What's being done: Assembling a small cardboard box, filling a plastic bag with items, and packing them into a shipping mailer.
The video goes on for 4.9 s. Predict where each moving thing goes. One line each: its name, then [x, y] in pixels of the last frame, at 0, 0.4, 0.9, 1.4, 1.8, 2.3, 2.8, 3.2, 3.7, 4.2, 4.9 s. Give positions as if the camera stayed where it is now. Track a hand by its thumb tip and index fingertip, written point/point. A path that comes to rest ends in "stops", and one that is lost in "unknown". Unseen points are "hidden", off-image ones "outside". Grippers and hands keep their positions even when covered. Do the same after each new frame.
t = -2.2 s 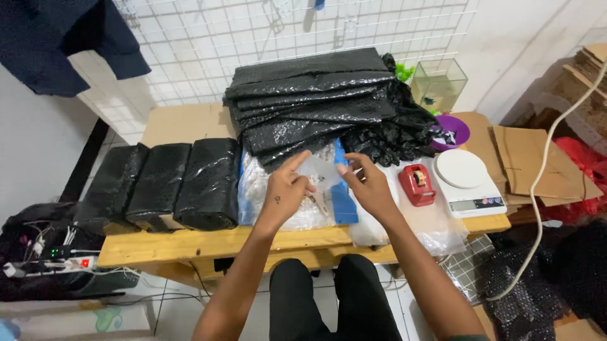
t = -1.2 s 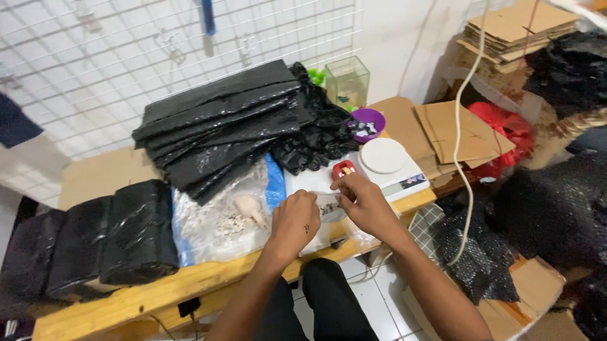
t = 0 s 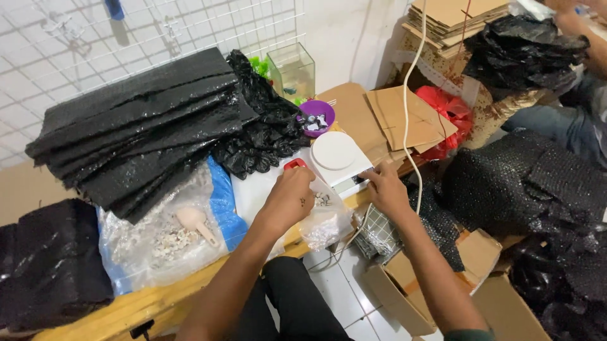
small clear plastic bag with items: [321, 197] [328, 192] [347, 173] [348, 160] [343, 149] stops
left hand: [307, 196]/[309, 184] [313, 191]/[315, 189] [335, 170]/[340, 170] [331, 151]/[339, 144] [324, 139]/[327, 145] [322, 136]/[326, 139] [318, 132]/[322, 135] [320, 135]/[320, 136] [319, 134]/[324, 136] [322, 132]/[327, 137] [333, 131]/[337, 130]
right hand: [371, 184]/[361, 178] [367, 185]/[358, 173] [359, 177]/[354, 172] [370, 151]/[363, 154] [363, 138]/[360, 141] [359, 135]/[356, 138] [354, 135]/[351, 136] [357, 133]/[354, 135] [356, 132]/[354, 136] [357, 132]/[351, 134] [351, 135]/[344, 133]

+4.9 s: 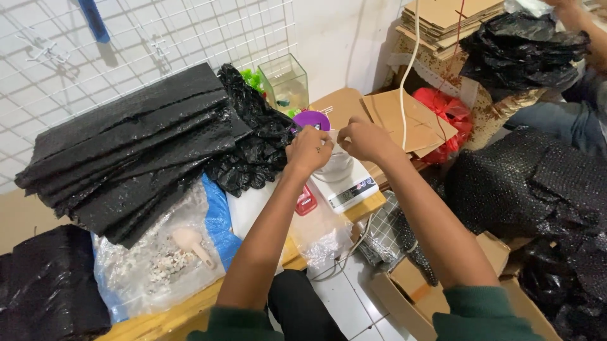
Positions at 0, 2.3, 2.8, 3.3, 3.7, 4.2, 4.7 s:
right hand: [346, 146]/[340, 143] [278, 170]/[272, 162] [255, 204]/[255, 195] [222, 255]/[214, 246] [210, 274]/[200, 255] [209, 263]/[198, 250] [208, 259]/[200, 247]

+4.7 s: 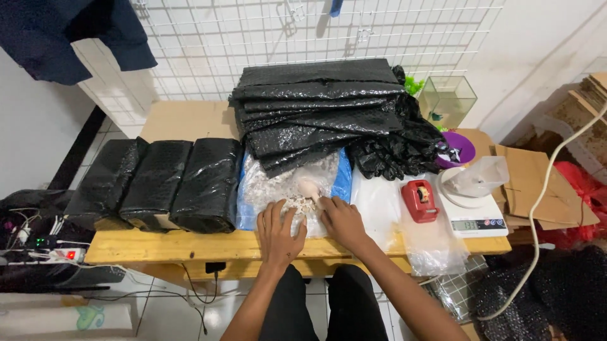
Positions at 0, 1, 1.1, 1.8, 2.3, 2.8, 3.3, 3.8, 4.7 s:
small brown cardboard box: [190, 120] [190, 120] [190, 120] [190, 120] [190, 120] [190, 119] [189, 118] [178, 110] [128, 112]
left hand: [302, 220]/[296, 210] [331, 223]/[332, 208] [325, 225]/[324, 208] [304, 233]/[289, 205] [296, 228]/[284, 195] [294, 226]/[285, 199] [293, 226]/[283, 197] [289, 224]/[282, 202] [297, 229]/[284, 205]
right hand: [324, 214]/[320, 202] [396, 200]/[392, 196] [383, 201]/[378, 195] [258, 182]/[252, 174] [231, 135]/[224, 133] [229, 133]/[221, 130] [227, 136]/[225, 137] [225, 123]/[217, 115] [226, 102]/[218, 98]

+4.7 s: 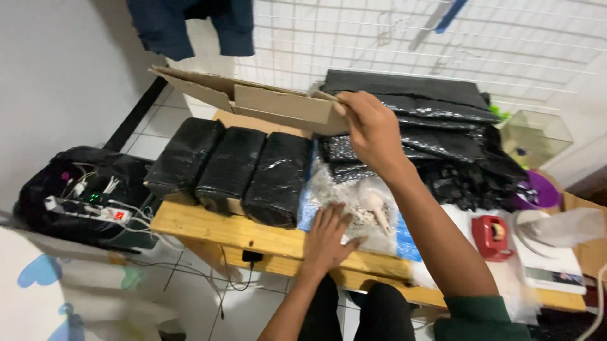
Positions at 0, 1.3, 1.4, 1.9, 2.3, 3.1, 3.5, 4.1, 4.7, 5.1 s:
small brown cardboard box: [256, 100] [508, 206] [500, 210] [452, 209] [450, 227] [458, 238] [479, 258] [465, 250] [473, 249] [471, 251]
left hand: [362, 241]/[351, 214] [371, 229]/[372, 218] [380, 228]/[382, 215] [465, 222]/[421, 188] [461, 223]/[419, 201] [434, 229]/[424, 197] [451, 249]/[452, 213] [392, 177]/[373, 170] [378, 151]/[353, 129] [392, 164]/[379, 147]
right hand: [343, 105]/[337, 100] [547, 252]/[535, 238] [536, 255]/[526, 241] [444, 288]/[439, 262] [430, 250]/[442, 221] [476, 248]/[457, 221] [473, 236]/[489, 200] [491, 247]/[477, 233] stops

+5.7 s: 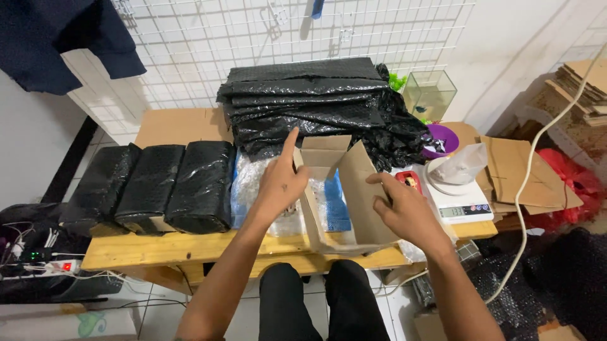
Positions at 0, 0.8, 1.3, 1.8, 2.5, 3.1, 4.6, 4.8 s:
left hand: [302, 171]/[297, 130] [345, 174]/[334, 144] [342, 155]/[343, 148] [335, 143]/[338, 140] [331, 158]/[339, 143] [331, 166]/[328, 143] [348, 225]/[341, 224] [344, 224]/[341, 216]
right hand: [378, 206]/[370, 185] [370, 191]/[367, 163] [371, 209]/[362, 173] [358, 221]/[344, 187] [363, 230]/[350, 190] [356, 227]/[351, 188] [358, 211]/[348, 186] [368, 208]/[356, 185]

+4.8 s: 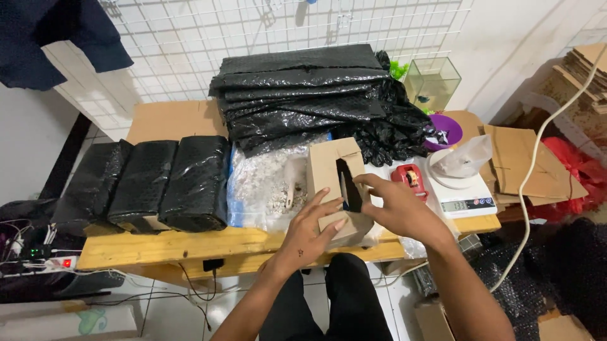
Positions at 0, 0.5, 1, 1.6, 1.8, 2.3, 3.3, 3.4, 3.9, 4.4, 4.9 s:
small brown cardboard box: [340, 189] [336, 190] [337, 189] [339, 163] [340, 152] [331, 197] [329, 196] [331, 197] [332, 196] [333, 202] [334, 203]
left hand: [342, 223]/[339, 215] [333, 210]/[320, 181] [331, 196]/[308, 172] [329, 210]/[302, 169] [303, 206]/[281, 166] [289, 200]/[286, 193] [318, 203]/[299, 205] [319, 205]/[303, 203] [312, 213]/[307, 201] [348, 262]/[338, 231] [345, 251]/[330, 252]
right hand: [367, 207]/[355, 182] [357, 199]/[356, 178] [351, 188]/[361, 170] [359, 196]/[373, 165] [380, 186]/[370, 175] [366, 189]/[356, 188] [345, 198]/[356, 186] [348, 200]/[356, 186] [353, 194]/[354, 177] [353, 192]/[340, 148] [337, 162]/[344, 159]

